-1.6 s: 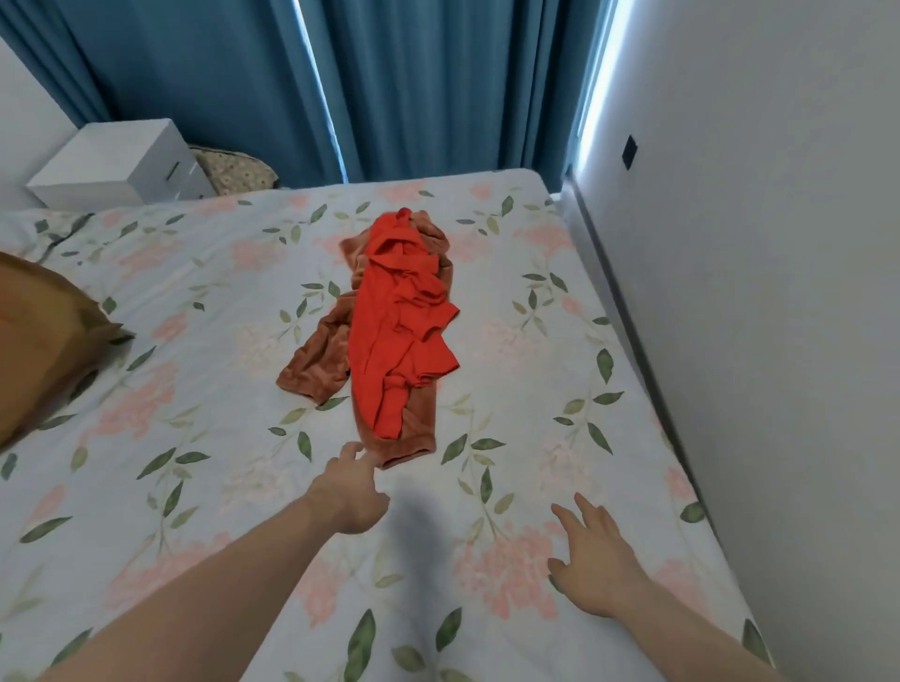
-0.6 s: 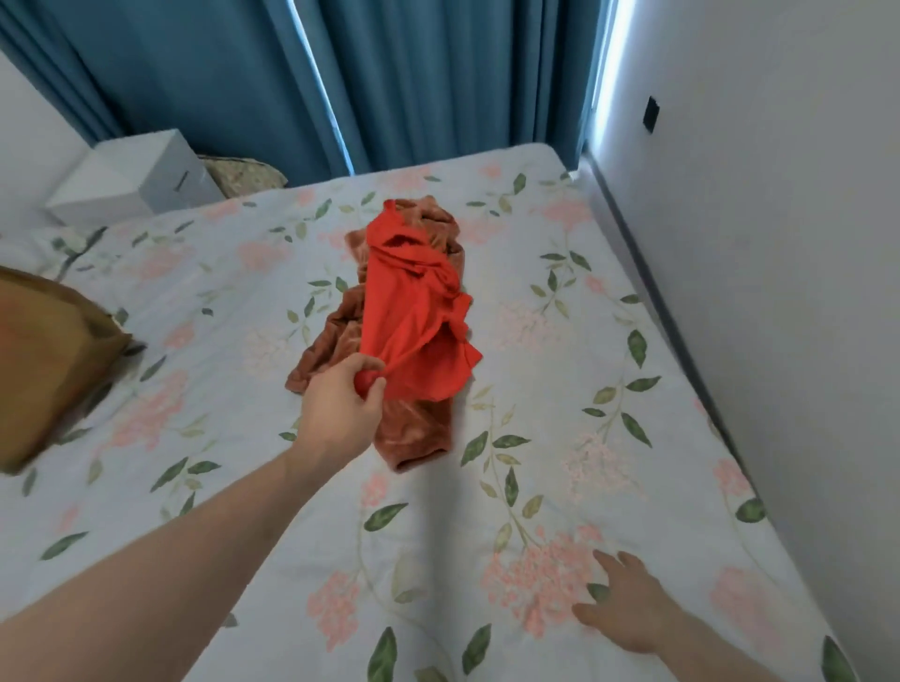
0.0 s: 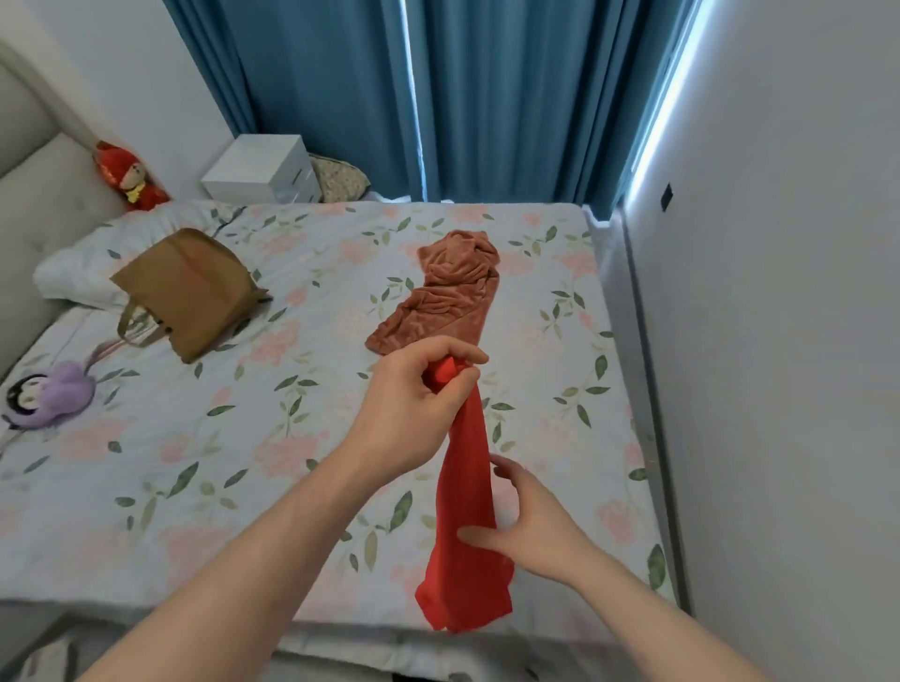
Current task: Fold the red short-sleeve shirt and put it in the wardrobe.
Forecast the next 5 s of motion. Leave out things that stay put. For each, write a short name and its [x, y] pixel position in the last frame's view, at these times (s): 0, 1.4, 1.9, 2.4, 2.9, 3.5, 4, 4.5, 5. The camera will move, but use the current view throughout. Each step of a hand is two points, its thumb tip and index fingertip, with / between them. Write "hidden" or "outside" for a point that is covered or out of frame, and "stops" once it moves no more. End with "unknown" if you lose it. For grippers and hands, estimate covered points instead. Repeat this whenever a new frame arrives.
red short-sleeve polo shirt: [464, 506] [444, 627] [440, 633] [443, 594] [437, 552] [396, 280] [434, 316] [515, 526] [596, 422]
left hand: [474, 370]/[486, 366] [327, 568]/[269, 617] [269, 558]/[240, 608] [277, 535]/[257, 567] [274, 501]/[257, 528] [104, 114]/[133, 138] [201, 249]/[219, 268] [312, 396]/[310, 433] [408, 282]/[413, 318]
right hand: [459, 525]/[488, 453] [550, 570]/[588, 595] [552, 505]/[561, 534] [563, 537]/[574, 545] [587, 459]/[573, 471] [626, 110]/[582, 109] [651, 238]/[624, 251] [721, 380]/[709, 398] [795, 237]/[772, 253]

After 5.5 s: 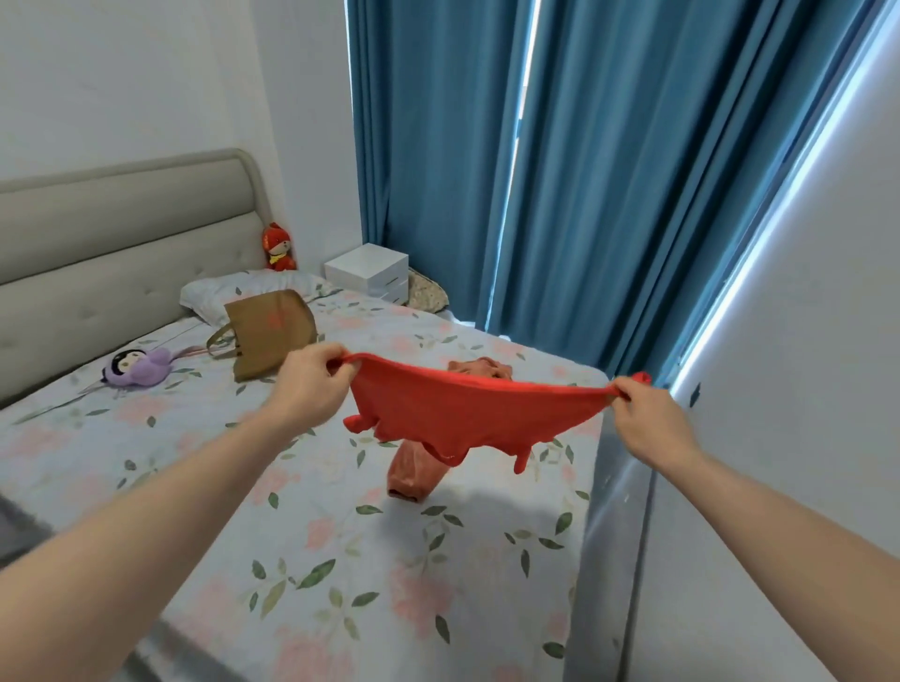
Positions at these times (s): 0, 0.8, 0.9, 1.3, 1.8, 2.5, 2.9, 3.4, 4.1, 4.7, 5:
red short-sleeve polo shirt: [464, 411] [477, 639] [477, 643] [469, 633] [467, 645] [471, 630] [482, 653] [484, 666] [474, 650] [470, 675] [466, 670]
left hand: [354, 359]/[354, 374] outside outside [392, 620]/[385, 615] [397, 566]/[363, 578] [431, 579]/[421, 564] [457, 653]/[459, 622] [456, 635]/[441, 588] [451, 650]/[443, 590] [452, 650]/[444, 590] [444, 607]/[439, 587]
right hand: [618, 395]/[602, 395] outside outside [492, 643]/[498, 609] [465, 658]/[475, 599] [492, 645]/[503, 605] [512, 667]/[519, 626] [527, 562]/[555, 551] [501, 600]/[491, 586] [487, 646]/[484, 622] [487, 598]/[484, 587]

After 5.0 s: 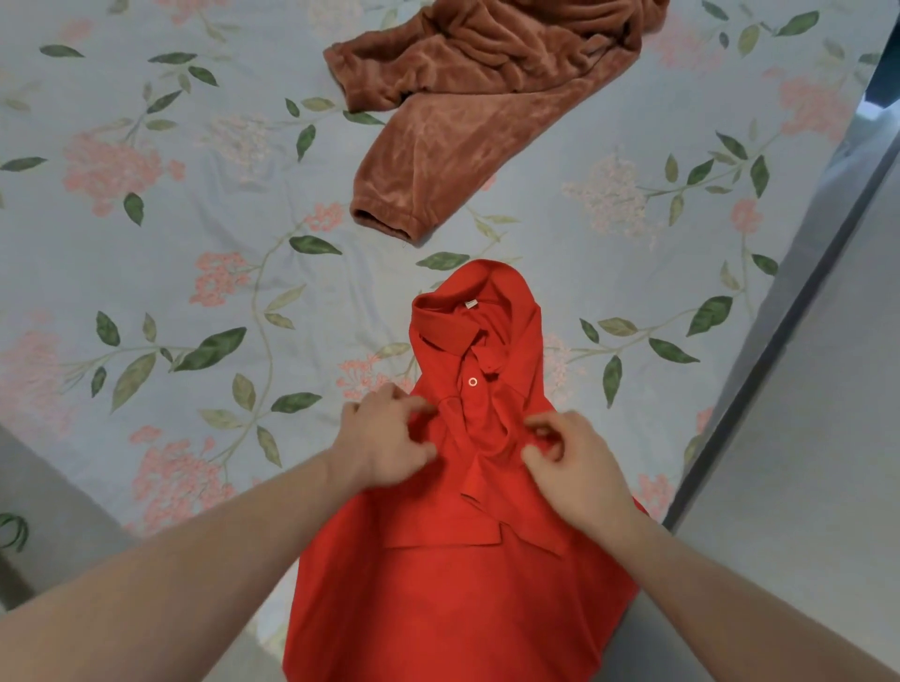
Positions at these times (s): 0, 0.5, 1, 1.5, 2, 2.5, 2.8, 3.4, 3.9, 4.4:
red short-sleeve polo shirt: [471, 499] [473, 491] [482, 433] [485, 445] [481, 458] stops
left hand: [434, 445]/[432, 402] [439, 320]/[441, 325] [429, 223]/[436, 218] [409, 313]/[421, 289] [412, 431]/[424, 392] [452, 381]/[421, 311] [467, 400]/[419, 314] [466, 399]/[418, 314] [458, 412]/[415, 339] [347, 531]/[309, 482]
right hand: [524, 447]/[522, 423] [511, 331]/[515, 304] [562, 252]/[531, 233] [577, 341]/[544, 324] [556, 416]/[535, 397] [499, 403]/[547, 328] [484, 407]/[550, 329] [482, 401]/[549, 326] [494, 409]/[548, 356] [563, 512]/[619, 472]

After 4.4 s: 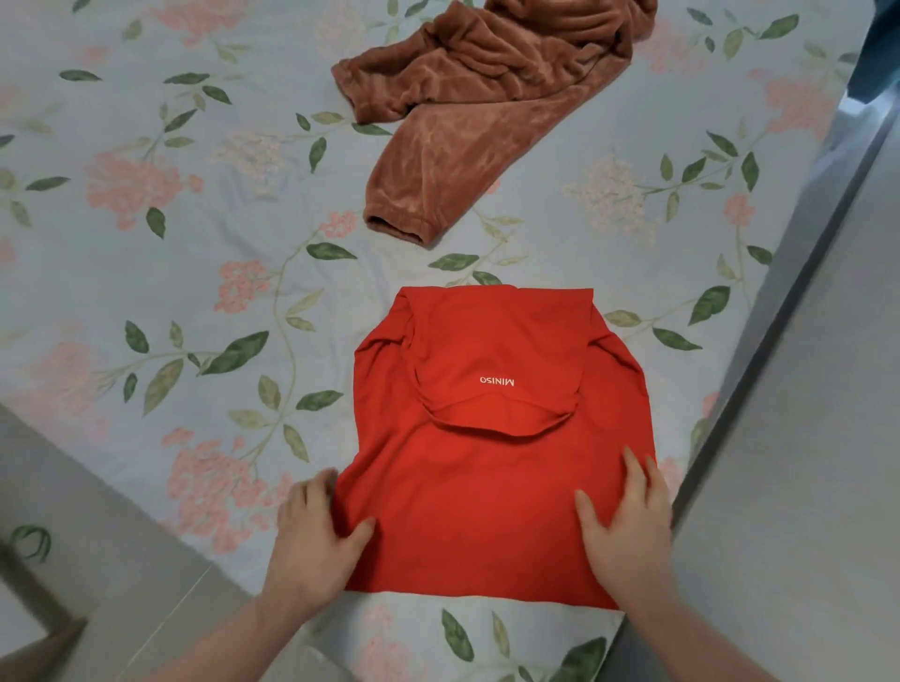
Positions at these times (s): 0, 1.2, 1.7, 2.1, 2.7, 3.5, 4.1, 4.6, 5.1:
red short-sleeve polo shirt: [495, 450] [493, 355] [495, 359] [495, 359] [495, 359] [495, 359] [495, 360] [468, 348] [426, 350]
left hand: [374, 520]/[335, 476] [346, 278]/[352, 283] [505, 370]/[484, 306] [505, 379]/[475, 309] [511, 376]/[471, 312] [511, 376]/[471, 311] [510, 377]/[478, 307] [411, 360]/[417, 340] [321, 339]/[329, 329]
right hand: [580, 495]/[631, 454] [619, 302]/[623, 302] [541, 352]/[590, 312] [530, 350]/[584, 321] [529, 354]/[577, 338] [624, 346]/[672, 322] [601, 342]/[608, 334] [530, 321]/[528, 282] [359, 358]/[363, 298]

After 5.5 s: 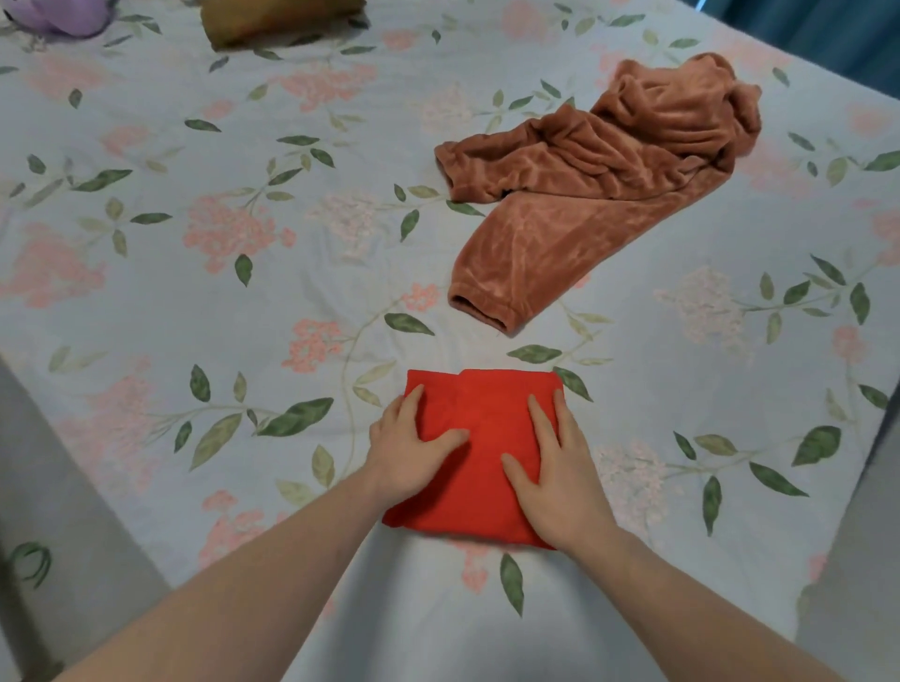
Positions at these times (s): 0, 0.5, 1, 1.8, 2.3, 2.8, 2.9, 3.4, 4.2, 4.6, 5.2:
red short-sleeve polo shirt: [478, 454] [478, 454] [478, 454] [481, 545] [483, 589] outside outside hidden hidden hidden hidden
left hand: [464, 426]/[420, 384] [475, 444]/[430, 393] [474, 442]/[431, 389] [440, 537]/[437, 521] [423, 580]/[432, 555] unknown
right hand: [503, 454]/[531, 392] [488, 459]/[533, 408] [488, 457]/[532, 404] [532, 534]/[532, 502] [539, 570]/[546, 539] unknown

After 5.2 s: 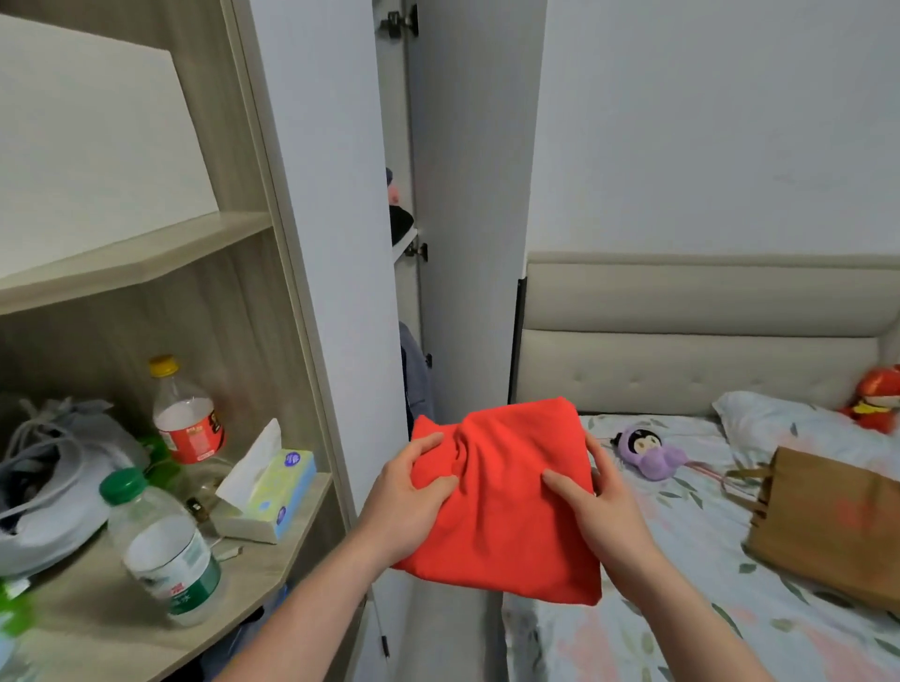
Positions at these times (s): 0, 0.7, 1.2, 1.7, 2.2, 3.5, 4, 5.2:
red short-sleeve polo shirt: [506, 499] [482, 336] [478, 272] [465, 214] [446, 168] [351, 159] [350, 162] [370, 160]
left hand: [452, 477]/[444, 431] [458, 338]/[454, 313] [452, 277]/[446, 258] [441, 219]/[434, 200] [420, 188]/[410, 164] [348, 171]/[326, 162] [350, 171]/[341, 155] [404, 209]/[388, 196]
right hand: [543, 473]/[566, 428] [517, 334]/[538, 305] [499, 275]/[513, 251] [481, 216]/[495, 201] [460, 164]/[462, 146] [355, 151]/[343, 147] [355, 154]/[341, 151] [419, 204]/[409, 190]

